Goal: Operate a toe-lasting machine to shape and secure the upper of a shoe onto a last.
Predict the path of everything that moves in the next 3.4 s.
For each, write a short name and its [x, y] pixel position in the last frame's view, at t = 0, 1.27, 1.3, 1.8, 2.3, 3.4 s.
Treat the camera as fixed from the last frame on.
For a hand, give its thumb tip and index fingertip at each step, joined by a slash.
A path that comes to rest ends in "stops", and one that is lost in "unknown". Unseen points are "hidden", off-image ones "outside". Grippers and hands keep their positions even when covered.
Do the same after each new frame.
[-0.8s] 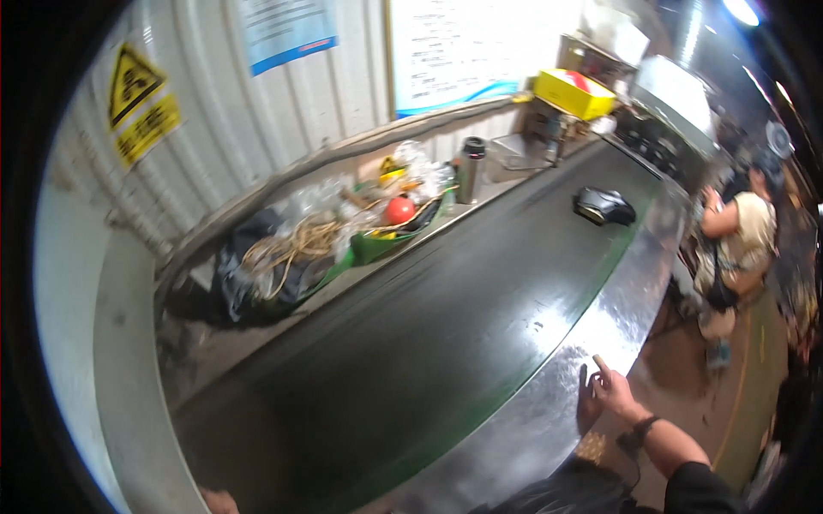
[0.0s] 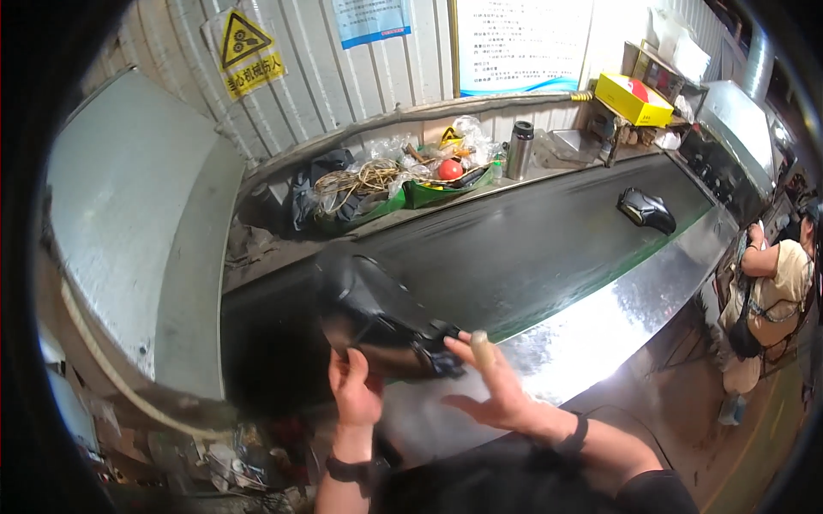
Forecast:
black leather shoe upper: [383, 319] [488, 429] [490, 428] [505, 414] [528, 364] [510, 356]
left hand: [352, 352]/[356, 328] [419, 433]/[419, 412] [414, 431]/[415, 407] [431, 381]/[396, 359] [518, 393]/[505, 355] [464, 407]/[463, 383]
right hand: [450, 398]/[463, 339] [566, 397]/[550, 412] [564, 398]/[550, 412] [581, 387]/[553, 382] [565, 421]/[608, 363] [562, 409]/[590, 379]

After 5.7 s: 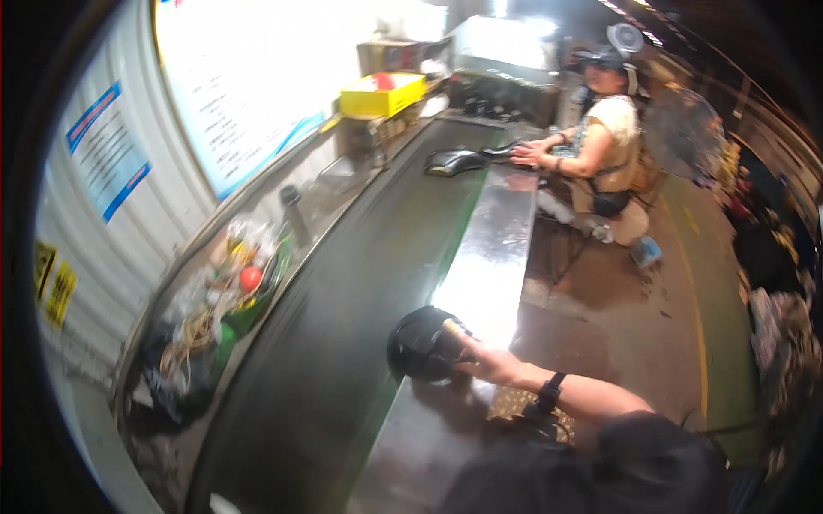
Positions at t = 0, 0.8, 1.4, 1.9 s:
black leather shoe upper: [424, 344] [459, 362] [473, 392] [469, 399]
left hand: outside [430, 380]/[415, 366] [439, 422]/[412, 391] [426, 426]/[410, 395]
right hand: [459, 370]/[452, 328] [520, 376]/[515, 348] [494, 358]/[440, 313] [482, 360]/[436, 334]

